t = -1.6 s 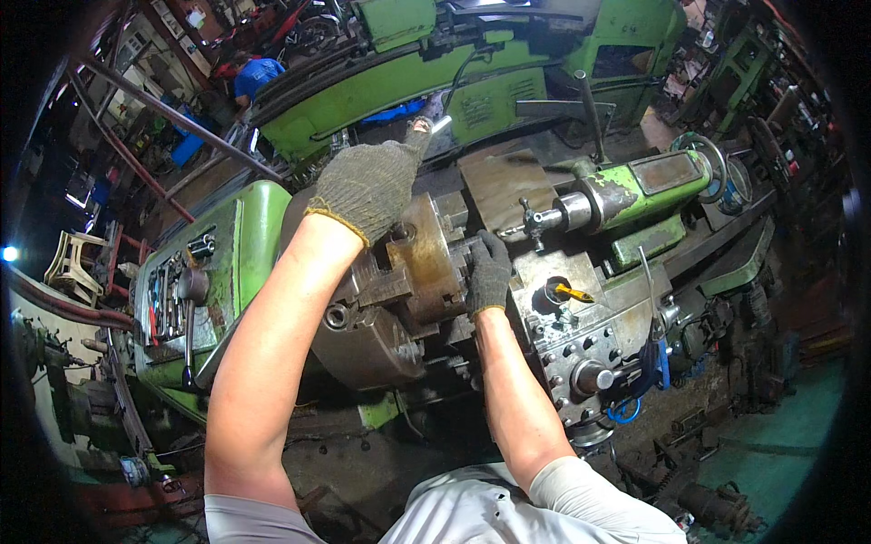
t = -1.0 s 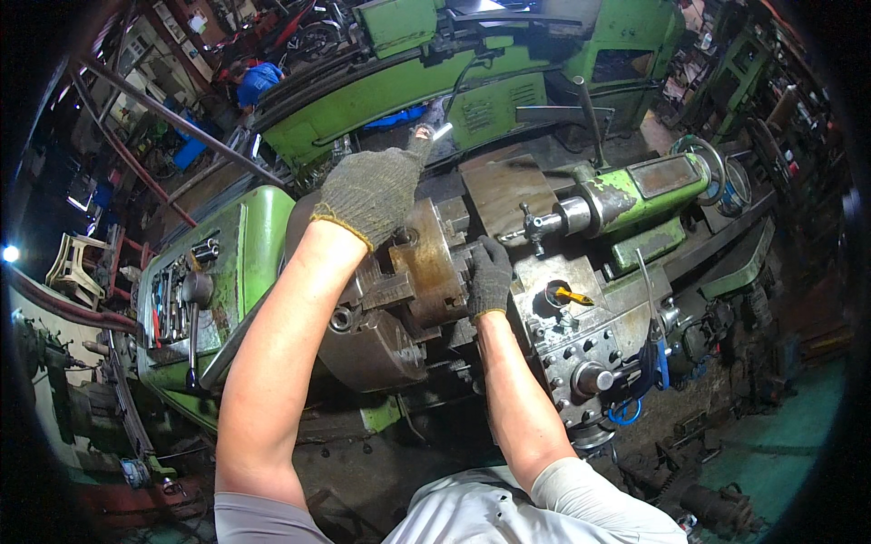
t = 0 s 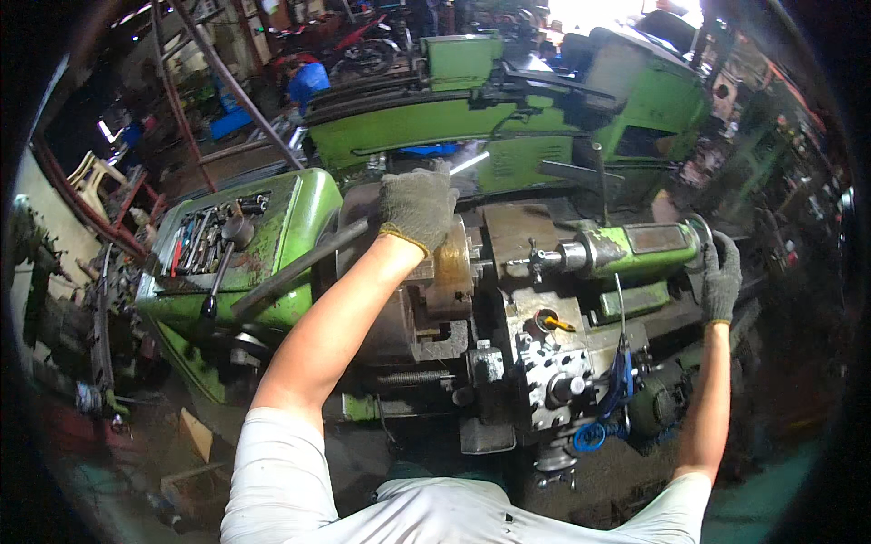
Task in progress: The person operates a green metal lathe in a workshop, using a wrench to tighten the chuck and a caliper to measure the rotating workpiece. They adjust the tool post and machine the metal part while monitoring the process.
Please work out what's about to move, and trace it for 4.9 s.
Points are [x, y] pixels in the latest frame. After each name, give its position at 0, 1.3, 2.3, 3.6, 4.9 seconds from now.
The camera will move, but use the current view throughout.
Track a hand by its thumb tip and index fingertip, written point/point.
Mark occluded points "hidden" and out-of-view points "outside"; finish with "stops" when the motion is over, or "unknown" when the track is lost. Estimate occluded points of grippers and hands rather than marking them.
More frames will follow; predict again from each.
T-handle chuck key: [419, 193] [398, 184] stops
long steel extension pipe: [302, 267] [287, 232] stops
drill chuck with bit: [544, 258] [512, 272] [522, 272] stops
left hand: [455, 195]/[436, 175] [442, 185]/[420, 181] [474, 269]/[485, 275] [478, 266]/[480, 269] [481, 268]/[486, 269]
right hand: [710, 247]/[717, 235] [700, 230]/[693, 226] [701, 230]/[696, 226] [708, 238]/[708, 236] [707, 233]/[705, 236]

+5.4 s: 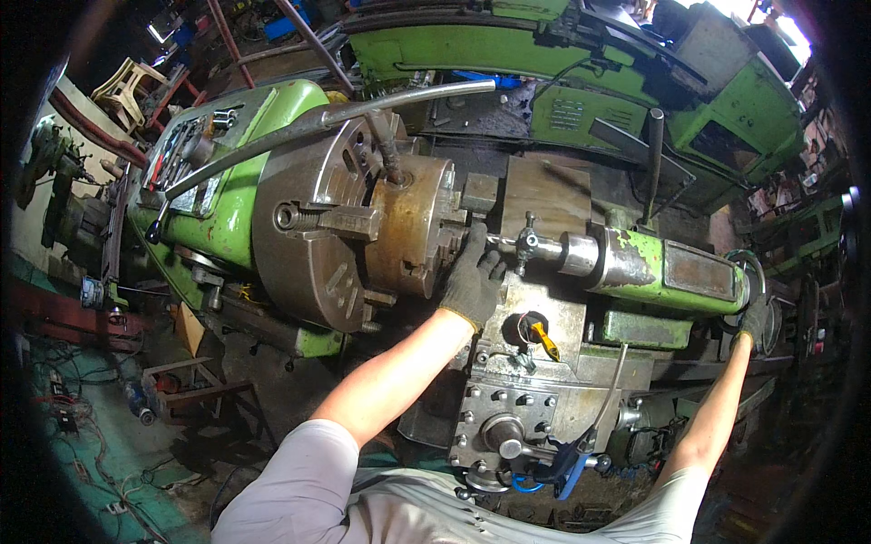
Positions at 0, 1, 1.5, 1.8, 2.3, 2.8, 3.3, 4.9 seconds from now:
T-handle chuck key: [376, 112] [376, 112] [391, 109] [423, 115] [428, 123] [433, 138] [426, 135] [399, 122]
long steel extension pipe: [242, 154] [242, 154] [245, 154] [262, 125] [266, 119] [269, 116] [275, 101] [512, 289]
tailstock handwheel: [749, 284] [749, 284] [755, 296] [752, 304] stops
left hand: [474, 231]/[486, 230] [475, 234]/[483, 231] [421, 117]/[393, 88] [431, 119]/[417, 109] [425, 127]/[419, 121] [431, 152]/[420, 132] [433, 163]/[416, 141] [397, 96]/[378, 82]
right hand: [762, 289]/[757, 291] [764, 287]/[763, 289] [747, 311]/[758, 296] [744, 348]/[749, 336] [641, 397]/[684, 349] [612, 360]/[671, 285] [600, 344]/[649, 264] [540, 388]/[534, 322]

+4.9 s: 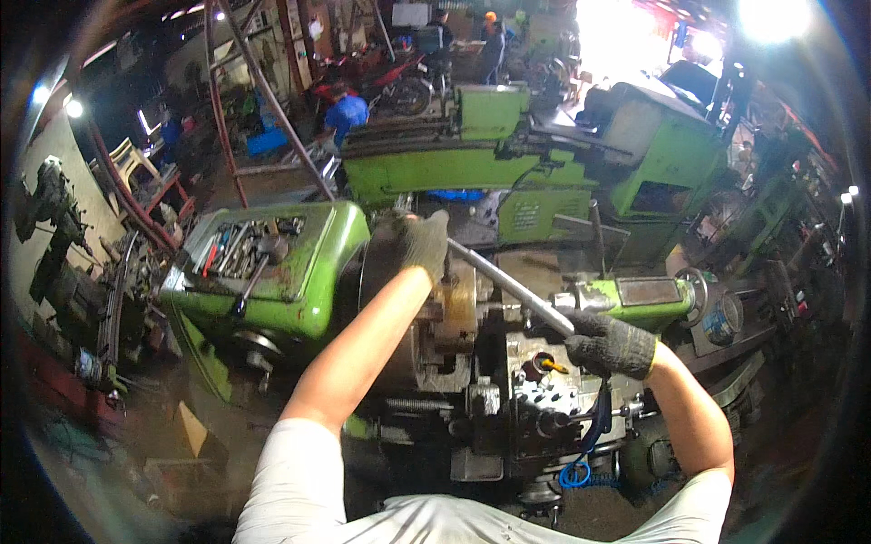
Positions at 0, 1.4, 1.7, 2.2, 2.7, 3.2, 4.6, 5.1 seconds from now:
T-handle chuck key: [433, 238] [459, 242] [459, 241] [458, 247] [447, 239] [450, 235] [263, 337] [278, 446]
long steel extension pipe: [544, 310] [555, 235] [536, 209] [548, 225] [542, 224] [541, 230] [209, 258] [230, 457]
left hand: [447, 220]/[428, 209] [465, 245]/[446, 236] [458, 242]/[443, 240] [447, 249]/[432, 247] [441, 242]/[426, 239] [429, 240]/[423, 234] [246, 327]/[264, 337] [272, 434]/[276, 436]
right hand: [573, 352]/[558, 327] [547, 244]/[560, 232] [537, 215]/[548, 205] [581, 228]/[591, 212] [571, 224]/[594, 220] [576, 238]/[598, 231] [663, 495]/[672, 499] [638, 499]/[639, 505]

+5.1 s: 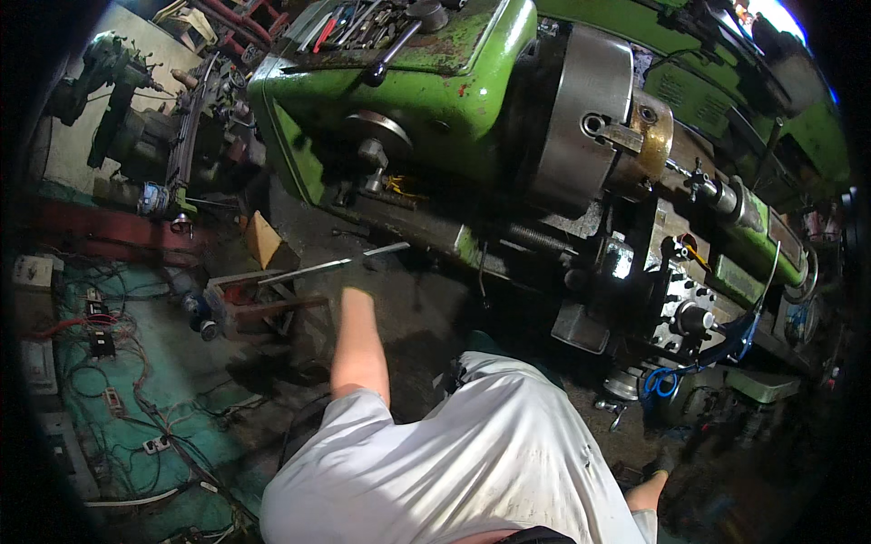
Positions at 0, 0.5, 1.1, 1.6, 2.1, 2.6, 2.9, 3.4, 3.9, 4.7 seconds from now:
T-handle chuck key: [357, 260] [411, 257] hidden hidden hidden hidden hidden hidden hidden hidden
long steel extension pipe: [299, 272] [352, 235] hidden hidden hidden hidden hidden hidden hidden hidden
large stacked lathe chuck: [607, 131] [607, 131] [607, 131] [614, 128] [607, 125] [606, 125] [577, 124] [604, 129] [609, 106] [574, 176]
drill chuck with bit: [706, 188] [706, 188] [706, 188] [706, 188] [694, 186] [698, 195] [701, 203] [729, 205] stops
left hand: [357, 247]/[361, 248] [420, 253]/[424, 253] [469, 143]/[447, 135] [616, 85]/[567, 24] [608, 78]/[556, 30] [606, 80]/[549, 25] [593, 48]/[537, 16] [599, 102]/[532, 38] [641, 129]/[584, 57] [581, 181]/[541, 124]
right hand: [666, 434]/[661, 440] [673, 446]/[678, 448] [756, 370]/[758, 373] [808, 264]/[812, 275] [808, 271]/[812, 274] [811, 275]/[813, 284] [812, 272]/[813, 283] [764, 366]/[764, 369] [667, 419]/[670, 430] [607, 464]/[623, 450]

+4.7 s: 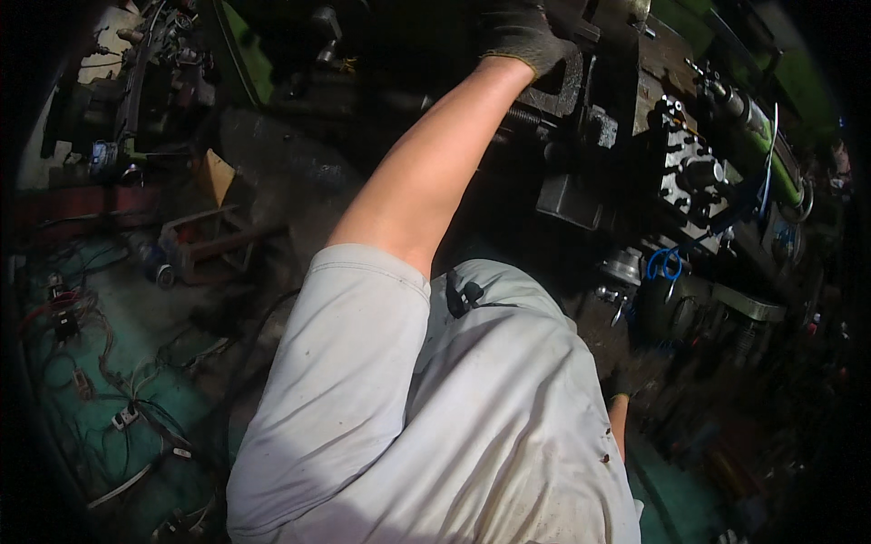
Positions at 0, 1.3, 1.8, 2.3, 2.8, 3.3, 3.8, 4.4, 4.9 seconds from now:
large stacked lathe chuck: [565, 16] outside outside outside stops
left hand: [571, 26]/outside [550, 50]/[475, 31] [598, 35]/outside outside outside [454, 177]/[429, 179] [448, 129]/[456, 136] [601, 123]/[609, 107] [647, 139]/[657, 111]
right hand: [599, 377]/[614, 361] [579, 351]/[579, 351] [582, 332]/[581, 332] [586, 340]/[580, 343] [599, 332]/[597, 337] [614, 334]/[620, 333] [600, 351]/[603, 354] [735, 204]/[738, 193] [686, 144]/[684, 132]

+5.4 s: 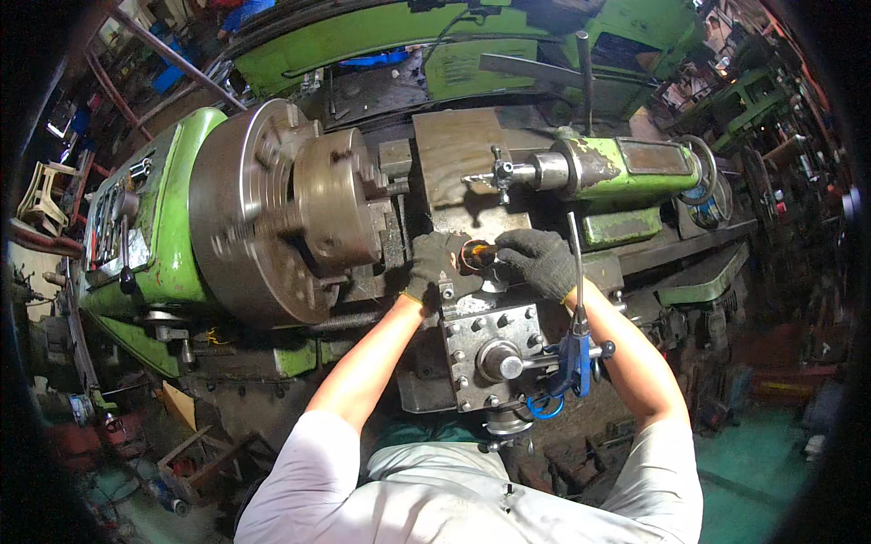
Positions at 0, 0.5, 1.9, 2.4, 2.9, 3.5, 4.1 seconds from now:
small red oil cup: [475, 254] [468, 245] [471, 235] [477, 254] [475, 247] [470, 255] [476, 258]
yellow-handled brush: [490, 250] [490, 230] [503, 239] [505, 247] [505, 247] [499, 242] [496, 244]
left hand: [481, 278]/[469, 244] [487, 265]/[463, 238] [485, 252]/[470, 222] [490, 275]/[472, 237] [487, 252]/[481, 229] [487, 271]/[467, 238] [479, 276]/[464, 247]
right hand: [502, 254]/[502, 244] [494, 277]/[505, 249] [520, 276]/[511, 255] [527, 262]/[528, 251] [527, 273]/[511, 260] [516, 249]/[515, 245] [531, 255]/[533, 239]

